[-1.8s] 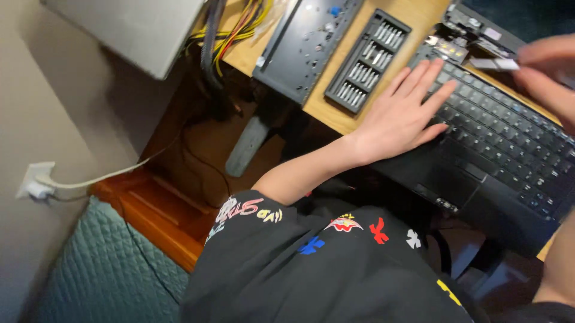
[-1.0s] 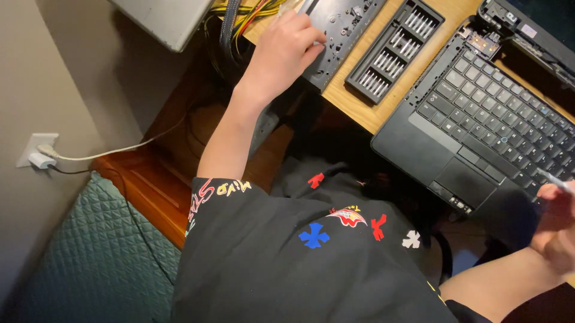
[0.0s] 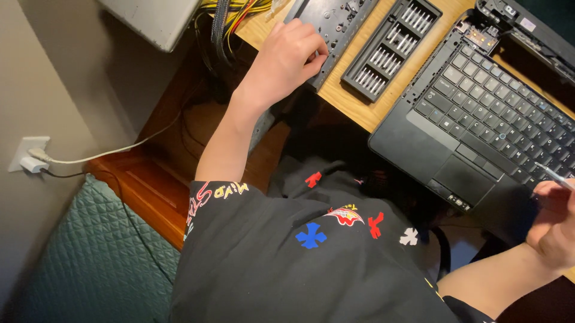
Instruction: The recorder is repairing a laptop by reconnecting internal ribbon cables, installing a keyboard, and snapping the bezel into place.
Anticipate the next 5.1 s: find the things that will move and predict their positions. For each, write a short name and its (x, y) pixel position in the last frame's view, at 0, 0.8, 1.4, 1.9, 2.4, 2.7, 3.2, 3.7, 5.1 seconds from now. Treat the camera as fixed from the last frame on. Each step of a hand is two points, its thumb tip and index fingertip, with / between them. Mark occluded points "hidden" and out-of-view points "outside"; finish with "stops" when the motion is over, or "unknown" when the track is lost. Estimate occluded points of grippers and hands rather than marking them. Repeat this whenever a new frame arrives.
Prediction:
silver precision screwdriver: (557, 178) (534, 194) (465, 264) (438, 246) (435, 250) (436, 258) (435, 251) (490, 208) (499, 212)
tiny screw: (323, 54) (372, 58) (462, 198) (451, 209) (444, 214) (430, 235) (445, 225) (448, 180) (480, 194)
left hand: (322, 59)/(317, 56) (367, 63)/(369, 61) (455, 196)/(455, 199) (445, 204)/(444, 207) (441, 209)/(442, 212) (430, 231)/(436, 230) (436, 220)/(439, 222) (441, 175)/(446, 179) (470, 195)/(478, 187)
right hand: (570, 208)/(554, 205) (561, 200)/(556, 195) (490, 233)/(479, 247) (446, 215)/(447, 233) (438, 219)/(449, 239) (427, 240)/(453, 250) (438, 241)/(450, 240) (493, 218)/(514, 217) (504, 221)/(512, 216)

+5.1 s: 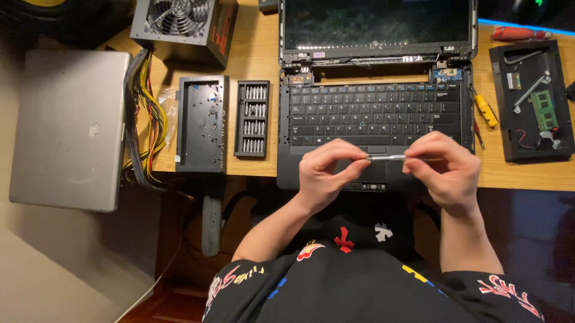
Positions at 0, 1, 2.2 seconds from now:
silver precision screwdriver: (400, 157) (410, 154) (412, 161)
tiny screw: (368, 159) (380, 153) (380, 158)
left hand: (364, 164)/(362, 156) (376, 160)/(371, 146) (375, 165)/(374, 153)
right hand: (408, 162)/(410, 154) (419, 157)/(421, 152) (415, 164)/(427, 160)

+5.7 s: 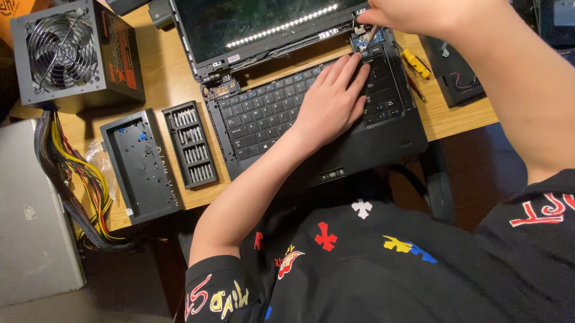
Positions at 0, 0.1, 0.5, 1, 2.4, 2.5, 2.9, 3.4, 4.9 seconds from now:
silver precision screwdriver: hidden (376, 21) (373, 32) (371, 25) (367, 29) (367, 28) (363, 32) (364, 28) (152, 141)
left hand: (363, 99)/(365, 65) (363, 99)/(365, 65) (360, 101)/(362, 66) (359, 100)/(361, 66) (358, 100)/(359, 66) (358, 100)/(359, 65) (357, 99)/(358, 65) (358, 96)/(358, 62) (171, 146)/(166, 149)

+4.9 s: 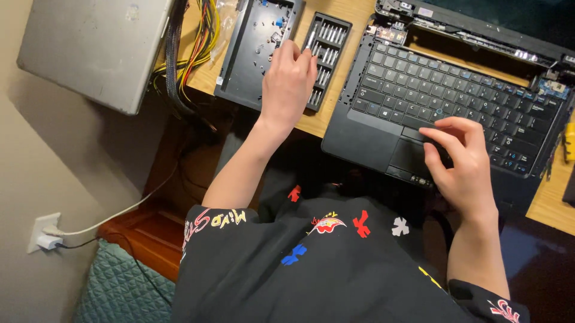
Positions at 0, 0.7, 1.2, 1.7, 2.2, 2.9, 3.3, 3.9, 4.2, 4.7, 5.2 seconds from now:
silver precision screwdriver: (310, 41) (318, 59) stops
black U-shaped keyboard bezel: outside outside outside outside outside outside (551, 87) (535, 74) outside (518, 62) (559, 61)
left hand: (315, 59)/(308, 58) (430, 164)/(457, 134) (435, 172)/(463, 147) (429, 170)/(456, 145) (428, 167)/(457, 141) (406, 145)/(417, 142) (420, 194)/(426, 171) (439, 205)/(462, 188) (381, 105)/(397, 104) (356, 64)/(361, 43) (366, 102)/(372, 62)
right hand: (426, 145)/(425, 131) (526, 173)/(532, 162) outside outside outside (469, 207)/(469, 177) (500, 202)/(528, 156) (531, 181)/(543, 141) outside outside outside

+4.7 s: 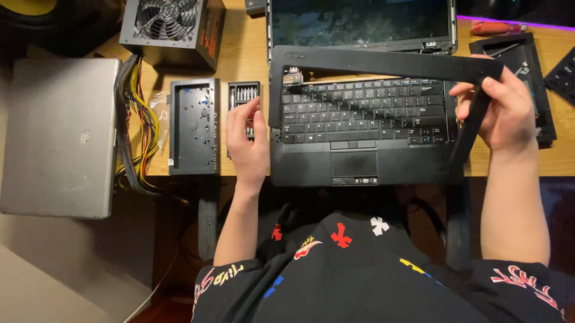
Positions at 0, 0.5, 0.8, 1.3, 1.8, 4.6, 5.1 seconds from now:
black U-shaped keyboard bezel: (386, 63) (398, 59) (386, 58) (380, 59) (371, 45) (355, 78) (355, 75)
left hand: (261, 114)/(259, 98) (288, 137)/(280, 105) (291, 154)/(281, 106) (292, 156)/(274, 106) (285, 127)/(269, 95) (270, 128)/(270, 114) (276, 128)/(279, 111)
right hand: (493, 84)/(478, 69) (511, 60)/(496, 52) (498, 57)/(487, 62) (484, 59)/(476, 50) (475, 48)/(470, 59) (453, 81)/(447, 74) (485, 109)/(472, 102)

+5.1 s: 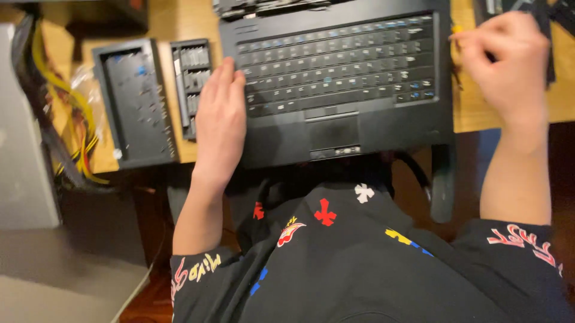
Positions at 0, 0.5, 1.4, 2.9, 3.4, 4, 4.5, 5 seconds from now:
black U-shaped keyboard bezel: (331, 15) (339, 24) (337, 24) (337, 42) (321, 44) (333, 37) (313, 45) (329, 29)
left hand: (240, 95)/(240, 73) (333, 113)/(346, 81) (428, 84)/(442, 40) (336, 87)/(319, 45) (267, 71)/(252, 50) (245, 99)/(235, 63) (249, 122)/(237, 61) (321, 112)/(304, 57)
right hand: (485, 46)/(470, 39) (472, 43)/(465, 36) (465, 42)/(454, 30) (420, 97)/(388, 38) (416, 94)/(385, 36) (422, 89)/(392, 36) (416, 92)/(396, 20) (476, 50)/(488, 36)

